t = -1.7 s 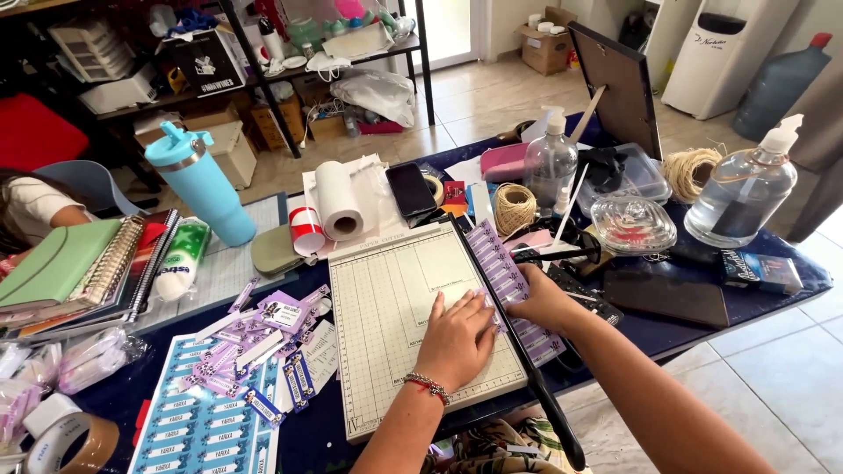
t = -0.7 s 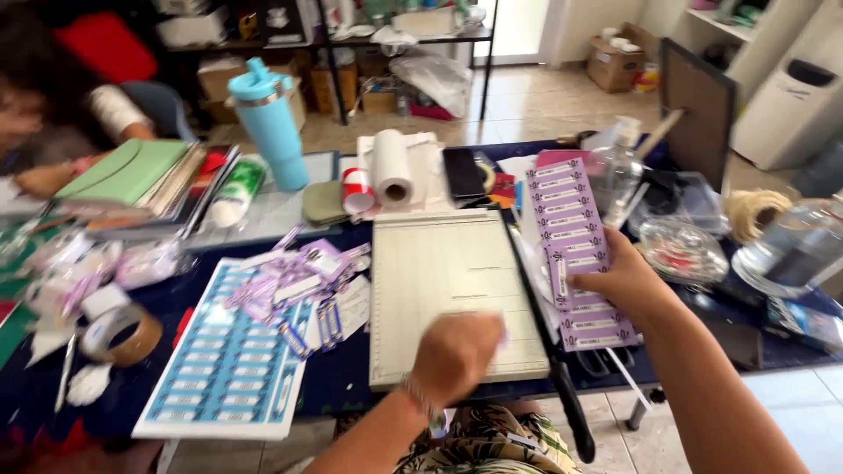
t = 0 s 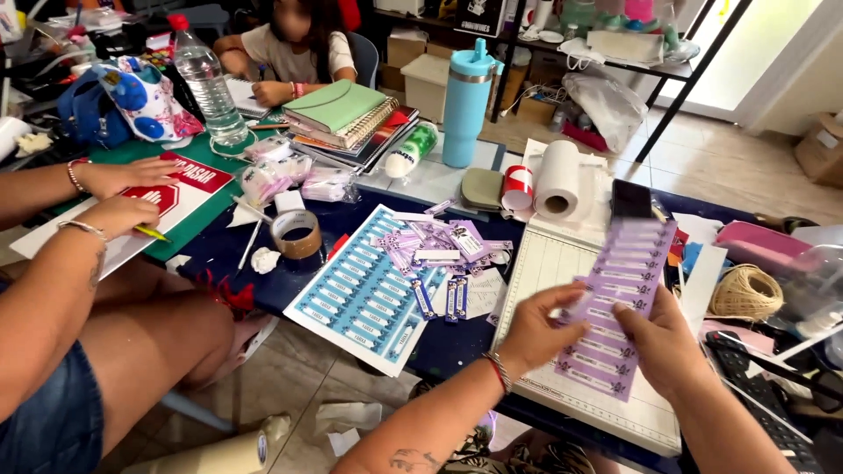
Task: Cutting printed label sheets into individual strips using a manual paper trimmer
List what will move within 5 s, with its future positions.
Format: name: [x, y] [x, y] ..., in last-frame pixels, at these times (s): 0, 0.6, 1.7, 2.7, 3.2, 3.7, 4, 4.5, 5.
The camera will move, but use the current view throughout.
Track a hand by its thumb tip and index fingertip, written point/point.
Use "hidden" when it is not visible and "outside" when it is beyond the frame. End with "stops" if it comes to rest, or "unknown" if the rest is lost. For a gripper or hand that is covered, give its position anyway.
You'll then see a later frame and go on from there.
purple printed label sheet: [615, 305] [637, 283] [585, 337] stops
black paper trimmer blade arm with handle: hidden hidden [731, 437] [720, 426] [713, 424] [713, 425] [714, 427] [713, 427] [701, 431]
left hand: [588, 326]/[587, 290] [584, 315]/[577, 264] [652, 377]/[660, 356] [656, 372]/[663, 353] [658, 371]/[665, 352] [658, 371]/[664, 351] [658, 372]/[664, 352] [657, 371]/[665, 351] [669, 382]/[669, 364]
right hand: [617, 306]/[619, 283] [628, 296]/[637, 285] outside/[738, 454] outside/[719, 465] outside/[716, 462] outside/[718, 462] outside/[719, 462] outside/[716, 464] outside/[713, 451]

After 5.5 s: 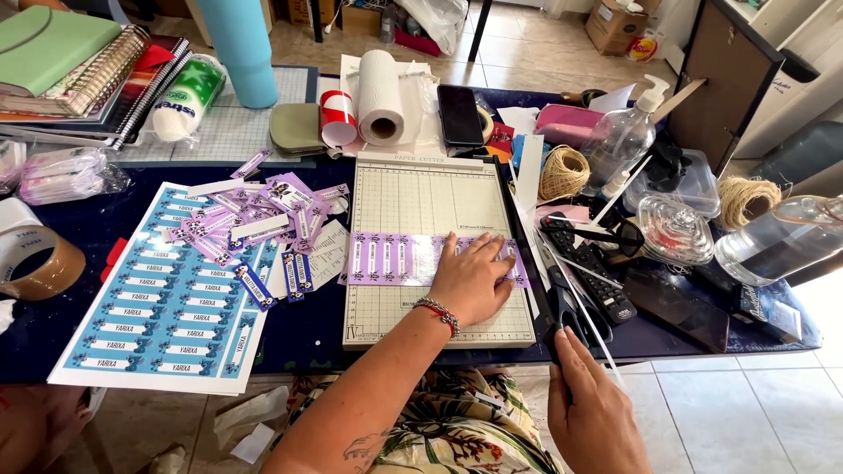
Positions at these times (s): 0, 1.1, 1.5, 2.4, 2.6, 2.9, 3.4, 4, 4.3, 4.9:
purple printed label sheet: [435, 261] [446, 259] [445, 261] [445, 263] [442, 263] [446, 261] [452, 261] stops
black paper trimmer blade arm with handle: [543, 316] [559, 311] [556, 314] [547, 319] [539, 321] [562, 317] [557, 315] [553, 314] stops
left hand: [514, 283]/[515, 263] [501, 273]/[499, 244] [503, 273]/[499, 245] [503, 274]/[500, 243] [503, 274]/[500, 243] [485, 270]/[482, 242] [497, 273]/[492, 243] stops
right hand: [553, 374]/[556, 331] [565, 372]/[577, 331] [561, 374]/[567, 339] [557, 383]/[562, 350] [547, 392]/[554, 358] [567, 373]/[575, 346] [562, 370]/[569, 342] [558, 370]/[564, 345] [559, 371]/[566, 345] [558, 373]/[562, 352]

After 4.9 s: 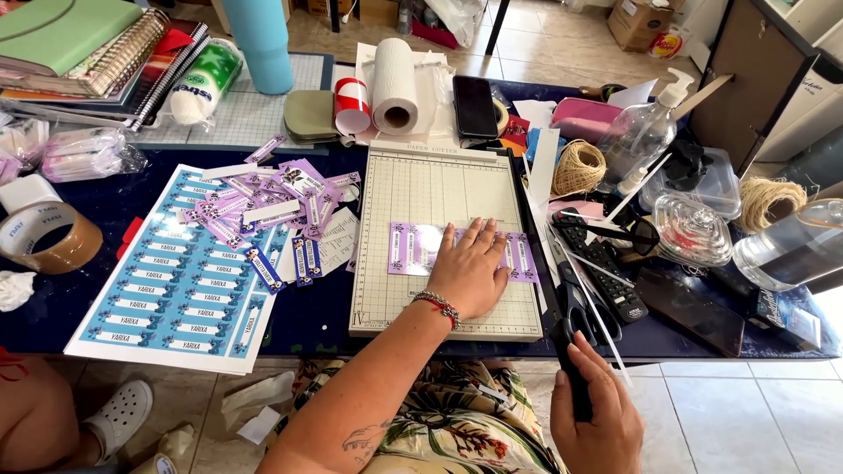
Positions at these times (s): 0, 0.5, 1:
black paper trimmer blade arm with handle: [558, 316] [547, 314] [545, 334]
right hand: [565, 372]/[570, 350] [551, 387]/[562, 360] [672, 343]/[700, 301]

